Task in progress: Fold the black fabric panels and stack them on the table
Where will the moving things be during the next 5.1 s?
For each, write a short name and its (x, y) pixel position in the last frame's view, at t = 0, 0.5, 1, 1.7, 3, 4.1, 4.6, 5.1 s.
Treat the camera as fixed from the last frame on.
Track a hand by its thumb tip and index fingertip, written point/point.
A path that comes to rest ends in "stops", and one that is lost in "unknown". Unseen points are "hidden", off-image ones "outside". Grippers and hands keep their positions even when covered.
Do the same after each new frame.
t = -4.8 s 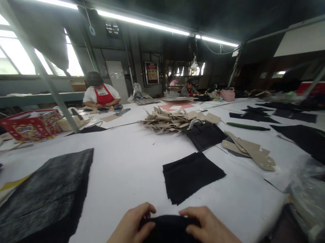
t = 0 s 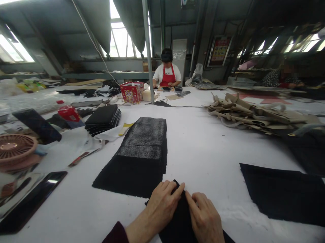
black fabric panel: (182, 221) (179, 214) (180, 212) (180, 212) outside outside outside outside
left hand: (177, 196)/(186, 185) (175, 195)/(183, 185) (175, 194)/(181, 182) (175, 193)/(180, 181) (176, 203)/(187, 190) (187, 213)/(198, 204) (193, 219)/(206, 212) (196, 227)/(212, 221)
right hand: (192, 203)/(185, 192) (192, 205)/(184, 192) (191, 206)/(184, 192) (191, 205)/(184, 192) (204, 215)/(193, 203) (219, 236)/(207, 220) outside/(216, 230) outside/(225, 241)

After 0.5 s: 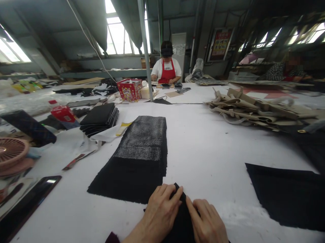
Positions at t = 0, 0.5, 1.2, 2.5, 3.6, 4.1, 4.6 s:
black fabric panel: (181, 225) (182, 223) (182, 223) outside outside outside outside
left hand: (176, 201)/(185, 189) (176, 200)/(183, 187) (177, 199)/(181, 186) (178, 210)/(189, 195) (189, 222)/(202, 212) (196, 229)/(211, 221) (201, 238)/(219, 232)
right hand: (195, 212)/(186, 197) (195, 213)/(187, 197) (194, 213)/(186, 198) (209, 225)/(197, 210) outside/(212, 230) outside/(223, 242) outside

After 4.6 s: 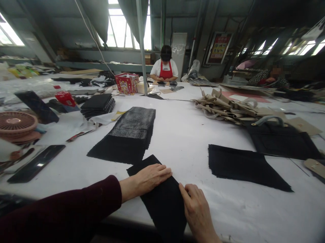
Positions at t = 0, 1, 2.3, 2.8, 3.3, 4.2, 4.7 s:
black fabric panel: (162, 199) (160, 198) (158, 193) (161, 193) (205, 191) (243, 165) (235, 163)
left hand: (162, 178)/(174, 175) (171, 190)/(185, 186) (163, 190)/(183, 188) (163, 171)/(163, 170) (198, 175)/(198, 176) (200, 147)/(201, 143) (135, 145)/(136, 147)
right hand: (187, 194)/(179, 185) (194, 201)/(187, 191) (203, 221)/(193, 196) (204, 199)/(197, 188) (231, 194)/(223, 186) (260, 153)/(257, 145) unknown

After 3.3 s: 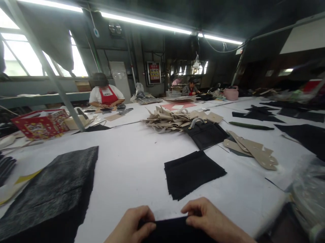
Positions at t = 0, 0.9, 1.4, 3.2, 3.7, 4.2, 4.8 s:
black fabric panel: (170, 232) (193, 172) (189, 172) stops
black fabric panel: (38, 228) (38, 228) outside hidden hidden outside outside
left hand: (153, 223)/(153, 224) (153, 175)/(153, 170) (49, 234)/(54, 235) unknown
right hand: (189, 220)/(181, 213) (198, 154)/(195, 146) unknown

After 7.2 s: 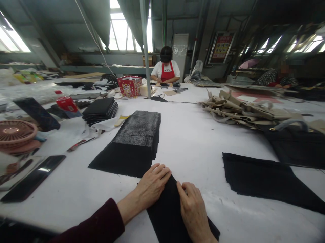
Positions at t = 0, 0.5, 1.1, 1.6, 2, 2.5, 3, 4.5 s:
black fabric panel: (170, 211) (173, 221) (177, 231) (184, 238) (186, 239) outside (198, 240) (192, 232)
left hand: (165, 181)/(174, 174) (166, 186)/(177, 177) (170, 191)/(182, 184) (173, 197)/(187, 192) (174, 200)/(192, 197) (180, 208)/(198, 205) (183, 215)/(205, 213) (184, 219)/(211, 221)
right hand: (184, 192)/(177, 183) (189, 199)/(181, 189) (196, 210)/(188, 198) (203, 220)/(194, 206) (208, 226)/(200, 213) (214, 237)/(205, 221) outside/(214, 233) outside/(219, 232)

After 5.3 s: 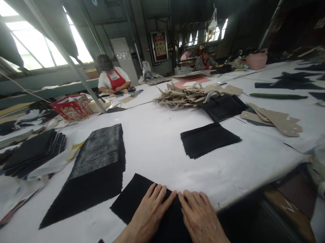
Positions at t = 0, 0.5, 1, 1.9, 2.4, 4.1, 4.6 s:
black fabric panel: (151, 211) (161, 199) (178, 175) (198, 145) (210, 139) stops
black fabric panel: (85, 192) (85, 192) (85, 192) (83, 192) (82, 192) (76, 213) (145, 203)
left hand: (158, 205)/(175, 190) (148, 186)/(148, 185) unknown
right hand: (186, 208)/(178, 193) (175, 200)/(175, 189) unknown

